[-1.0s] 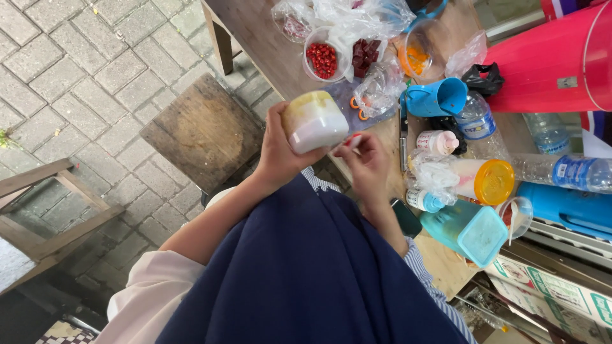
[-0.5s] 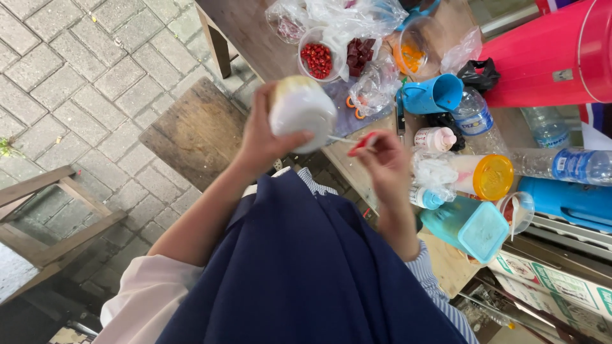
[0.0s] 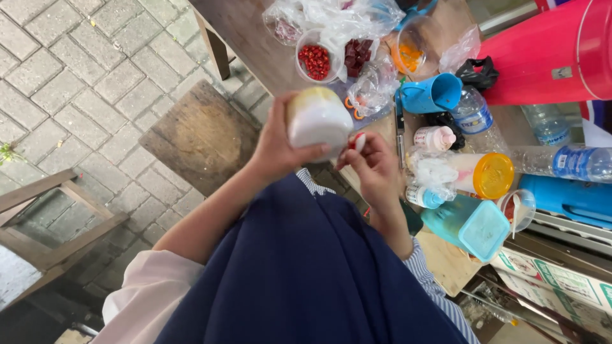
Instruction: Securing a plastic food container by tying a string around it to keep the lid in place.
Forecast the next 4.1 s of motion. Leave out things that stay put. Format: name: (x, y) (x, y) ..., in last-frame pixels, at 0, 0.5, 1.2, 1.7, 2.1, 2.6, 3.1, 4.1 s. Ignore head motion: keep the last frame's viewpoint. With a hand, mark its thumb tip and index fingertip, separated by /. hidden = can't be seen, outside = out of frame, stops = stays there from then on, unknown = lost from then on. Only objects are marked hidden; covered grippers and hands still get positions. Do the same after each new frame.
clear chopper bowl with yellow food: (313, 97) (322, 102) (281, 84) (314, 110) (321, 130) (313, 130) (319, 133) (286, 108)
white chopper lid with blades: (320, 128) (329, 132) (289, 114) (326, 131) (346, 139) (335, 134) (363, 129) (337, 106)
red and white pull handle with string: (358, 143) (371, 143) (393, 145) (375, 134) (358, 123) (344, 134) (382, 119) (374, 76)
left hand: (318, 138)/(281, 86) (324, 146)/(294, 92) (294, 129)/(265, 87) (339, 151)/(295, 103) (327, 143)/(316, 100) (317, 132)/(318, 102) (300, 106)/(333, 95) (248, 92)/(301, 86)
right hand: (358, 146)/(366, 143) (373, 145)/(377, 144) (386, 144)/(391, 145) (346, 147)/(358, 110) (332, 152)/(362, 105) (328, 148)/(341, 111) (378, 137)/(376, 92) (391, 92)/(357, 44)

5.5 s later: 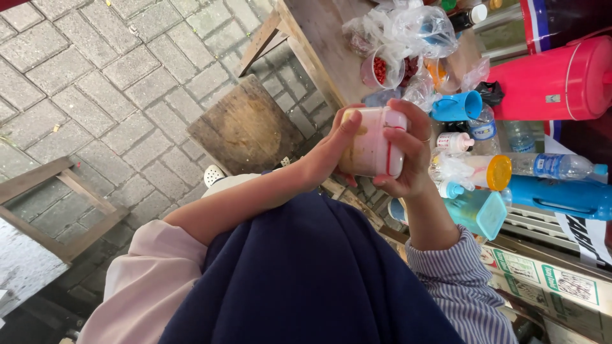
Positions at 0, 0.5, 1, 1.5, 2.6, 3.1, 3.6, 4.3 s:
clear chopper bowl with yellow food: (354, 141) (341, 135) (334, 105) (310, 141) (306, 172) (259, 219) (309, 117) (260, 175)
white chopper lid with blades: (386, 143) (371, 139) (353, 120) (308, 162) (301, 201) (285, 217) (305, 144) (260, 197)
red and white pull handle with string: (393, 153) (381, 148) (368, 108) (328, 162) (337, 188) (432, 221) (373, 171) (529, 251)
left hand: (358, 113)/(367, 104) (352, 137)/(339, 93) (355, 152)/(320, 88) (315, 181)/(311, 124) (302, 211)/(317, 184) (290, 236)/(303, 214) (316, 169)/(320, 129) (262, 205)/(274, 183)
right hand: (377, 187)/(388, 132) (369, 169)/(376, 121) (375, 110)/(373, 93) (318, 165)/(327, 160) (327, 187)/(329, 191) (426, 232)/(428, 230) (371, 171)/(364, 173) (521, 256)/(509, 258)

